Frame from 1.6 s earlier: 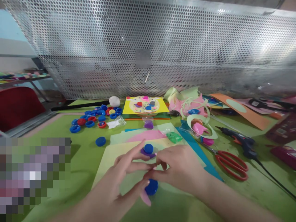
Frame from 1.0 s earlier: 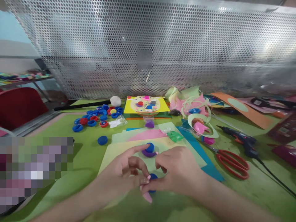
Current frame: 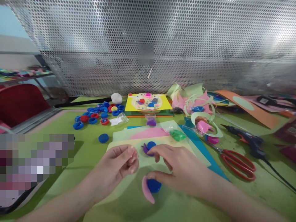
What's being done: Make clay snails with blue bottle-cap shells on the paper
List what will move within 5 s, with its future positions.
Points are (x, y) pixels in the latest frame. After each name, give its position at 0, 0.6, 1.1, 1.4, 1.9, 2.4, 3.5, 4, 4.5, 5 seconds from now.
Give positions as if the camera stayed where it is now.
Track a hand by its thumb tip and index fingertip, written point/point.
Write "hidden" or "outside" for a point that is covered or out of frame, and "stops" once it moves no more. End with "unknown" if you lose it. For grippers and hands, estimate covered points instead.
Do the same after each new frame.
tiny pink clay piece: (135, 152) hidden hidden hidden hidden hidden hidden (152, 195) (154, 186) (152, 171)
left hand: (138, 147)/(132, 163) (146, 156)/(150, 158) (150, 159)/(147, 167) (150, 165)/(147, 170) (153, 167)/(155, 183) (154, 208)/(174, 193) outside/(173, 163) outside/(154, 148) outside/(150, 147) (154, 178)/(146, 138)
right hand: (146, 177)/(148, 156) (146, 175)/(151, 160) (144, 185)/(151, 167) (144, 184)/(152, 168) (144, 184)/(148, 166) (147, 189)/(150, 172) (141, 193)/(139, 160) (140, 198)/(145, 160) (145, 193)/(149, 158) (151, 173)/(153, 150)

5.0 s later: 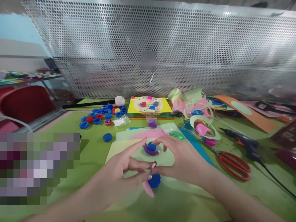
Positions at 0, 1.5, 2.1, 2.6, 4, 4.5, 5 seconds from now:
pink clay snail with blue bottle-cap shell: (152, 183) (153, 163) (153, 164) (151, 161) (144, 161) (149, 164) (148, 177)
tiny pink clay piece: (153, 166) (140, 157) (140, 155) (139, 152) hidden hidden hidden
left hand: (154, 170)/(148, 137) (139, 154)/(143, 152) (140, 153)/(142, 141) (144, 159)/(140, 137) unknown
right hand: (151, 169)/(154, 148) (157, 166)/(148, 156) (155, 167)/(149, 157) (154, 163)/(150, 154) (147, 162)/(146, 154) (150, 177)/(145, 163) (158, 148)/(157, 141)

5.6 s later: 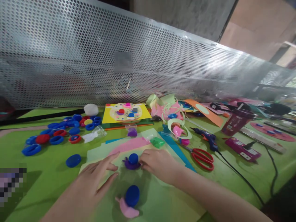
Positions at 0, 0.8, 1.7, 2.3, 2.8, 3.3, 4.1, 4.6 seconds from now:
pink clay snail with blue bottle-cap shell: (131, 200) (131, 200) (136, 199) (138, 189) (137, 193) (137, 193) (137, 195) (135, 195)
purple clay snail with blue bottle-cap shell: (133, 161) (138, 157) stops
tiny pink clay piece: hidden hidden hidden hidden hidden (121, 189) (132, 198) (140, 206)
left hand: (114, 171)/(119, 154) (121, 181)/(125, 166) unknown
right hand: (143, 165)/(142, 164) (145, 155)/(143, 155) outside/(109, 195) (124, 210)/(120, 194) (135, 173)/(125, 177) (133, 180)/(125, 188) (124, 220)/(132, 210) outside/(146, 209)

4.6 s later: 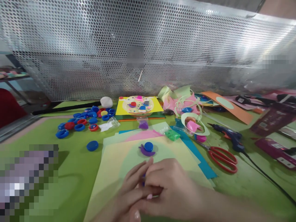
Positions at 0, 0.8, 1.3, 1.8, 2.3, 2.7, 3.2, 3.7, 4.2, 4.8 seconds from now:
tiny pink clay piece: (150, 196) hidden hidden (145, 187) (145, 186) (148, 195) (147, 193) (146, 191) (147, 187) (144, 186)
left hand: (143, 218)/(162, 193) (155, 213)/(152, 187) (153, 221)/(147, 187) (135, 179)/(138, 179) (136, 182)/(144, 190) (143, 208)/(153, 192) outside/(149, 189) outside/(149, 181) (150, 219)/(148, 182) (152, 210)/(150, 184)
right hand: (127, 209)/(156, 199) (134, 197)/(149, 190) (136, 192)/(148, 184) (141, 185)/(148, 176) (137, 201)/(147, 179) (131, 197)/(150, 182) (137, 181)/(146, 173) (137, 181)/(152, 171) (139, 182)/(153, 172) (141, 179)/(153, 169)

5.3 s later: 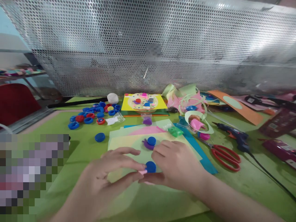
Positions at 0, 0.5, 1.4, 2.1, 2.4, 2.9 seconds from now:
pink clay snail with blue bottle-cap shell: (149, 170) (149, 172) (144, 167) (143, 167) (144, 166) (142, 169)
tiny pink clay piece: (143, 172) (134, 152) (134, 160) (132, 162) (133, 159) hidden
left hand: (141, 170)/(144, 171) (134, 152)/(135, 144) (131, 160)/(136, 153) (132, 156)/(138, 145) (133, 168)/(136, 141) (135, 168)/(135, 142)
right hand: (139, 175)/(157, 164) (149, 176)/(149, 170) (145, 176)/(141, 159) (145, 175)/(140, 160) (145, 172)/(142, 159) (144, 175)/(140, 162)

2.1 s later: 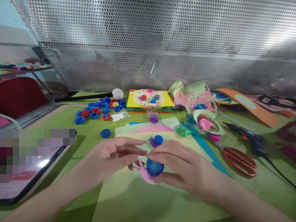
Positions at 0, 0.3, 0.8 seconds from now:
left hand: (140, 156)/(146, 144) (142, 168)/(144, 139) (143, 168)/(142, 140)

